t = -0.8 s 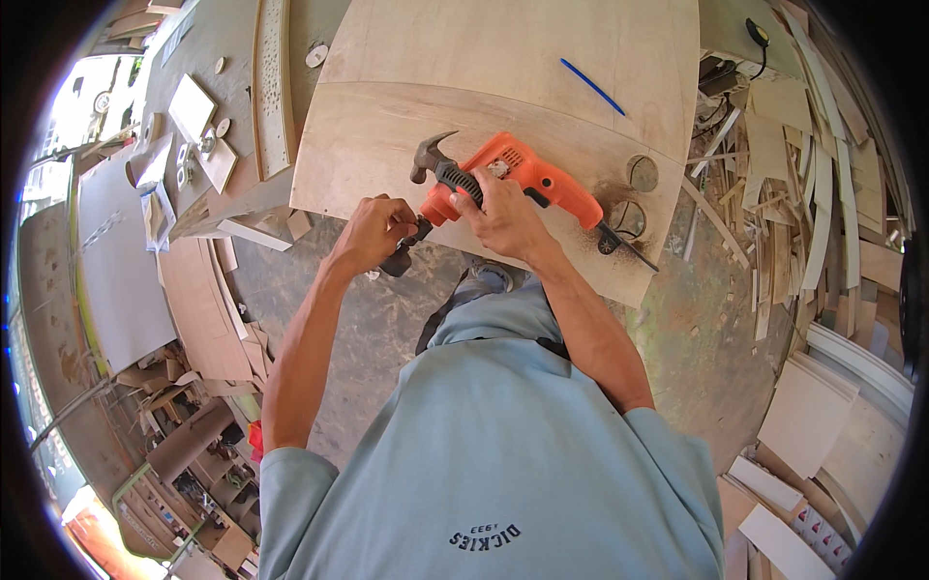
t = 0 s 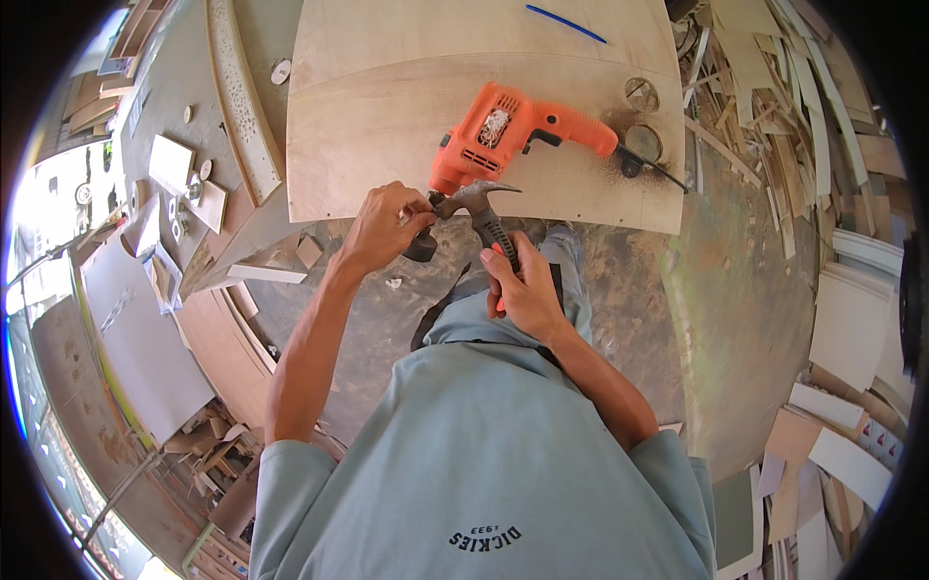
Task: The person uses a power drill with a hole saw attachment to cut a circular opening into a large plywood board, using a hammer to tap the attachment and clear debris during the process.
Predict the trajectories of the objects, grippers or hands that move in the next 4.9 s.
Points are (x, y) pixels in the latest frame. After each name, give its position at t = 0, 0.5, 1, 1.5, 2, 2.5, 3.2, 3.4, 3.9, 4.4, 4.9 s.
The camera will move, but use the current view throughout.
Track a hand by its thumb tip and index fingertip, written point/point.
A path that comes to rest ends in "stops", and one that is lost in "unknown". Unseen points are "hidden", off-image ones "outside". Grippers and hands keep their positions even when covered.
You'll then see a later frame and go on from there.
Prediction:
claw hammer with black and orange handle: (491, 232) (511, 216) (537, 213) (485, 234) (474, 244) (475, 225) (484, 142) (452, 78) (446, 84) (435, 90) (434, 91)
orange power drill with hole saw: (496, 130) (496, 130) (496, 130) (496, 130) (496, 130) (496, 130) (496, 130) (491, 145) stops
left hand: (432, 218)/(426, 211) (430, 223)/(428, 215) (429, 221)/(428, 213) (426, 229)/(422, 223) (419, 226)/(415, 220) (417, 226)/(412, 221) (418, 222)/(413, 218) (416, 215)/(408, 211) (407, 209)/(404, 206) (403, 216)/(403, 212) (402, 216)/(399, 209)
right hand: (486, 250)/(491, 256) (499, 237)/(502, 244) (503, 242)/(508, 247) (479, 245)/(489, 244) (468, 260)/(481, 257) (467, 245)/(478, 247) (470, 172)/(486, 174) (445, 99)/(463, 97) (437, 103)/(456, 105) (433, 112)/(453, 114) (430, 114)/(450, 111)

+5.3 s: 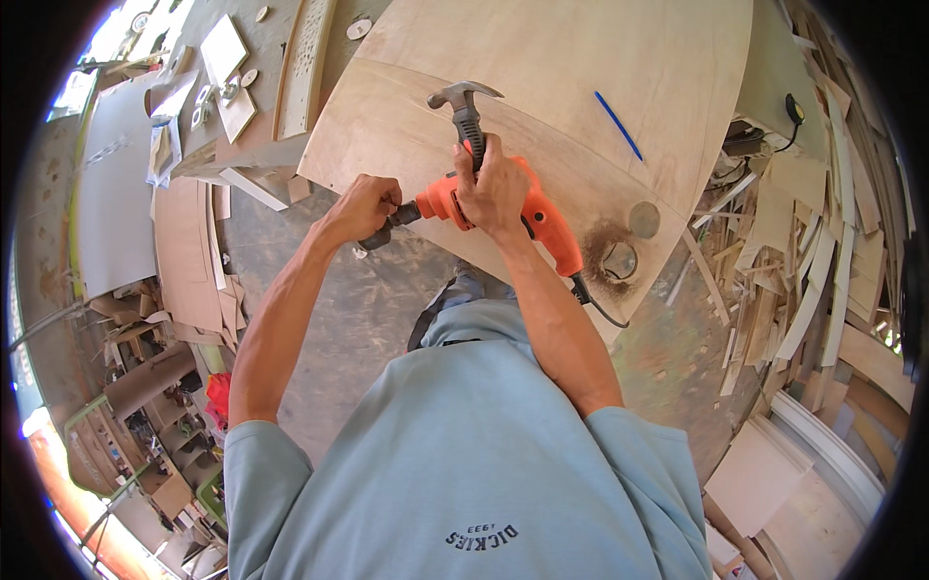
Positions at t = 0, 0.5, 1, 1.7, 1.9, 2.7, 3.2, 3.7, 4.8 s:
claw hammer with black and orange handle: (469, 130) (462, 131) (463, 131) (464, 129) (463, 127) (476, 126) (483, 123) (494, 105) (479, 90)
thin metal nail: hidden hidden (391, 216) (386, 212) (391, 182) hidden hidden hidden hidden
round plywood plug: hidden hidden hidden hidden hidden (375, 238) (364, 228) (384, 216) (384, 216)
left hand: (388, 210)/(393, 205) (387, 214)/(389, 210) (388, 215)/(387, 211) (399, 206)/(398, 197) (411, 163)/(407, 152) (355, 254)/(365, 232) (348, 246)/(346, 222) (362, 312)/(366, 313) (373, 320)/(377, 307)
right hand: (455, 148)/(474, 150) (450, 149)/(472, 148) (449, 150)/(471, 151) (450, 148)/(473, 149) (453, 149)/(476, 149) (462, 146)/(483, 147) (471, 140)/(487, 148) (489, 107)/(492, 127) (539, 180)/(551, 181)

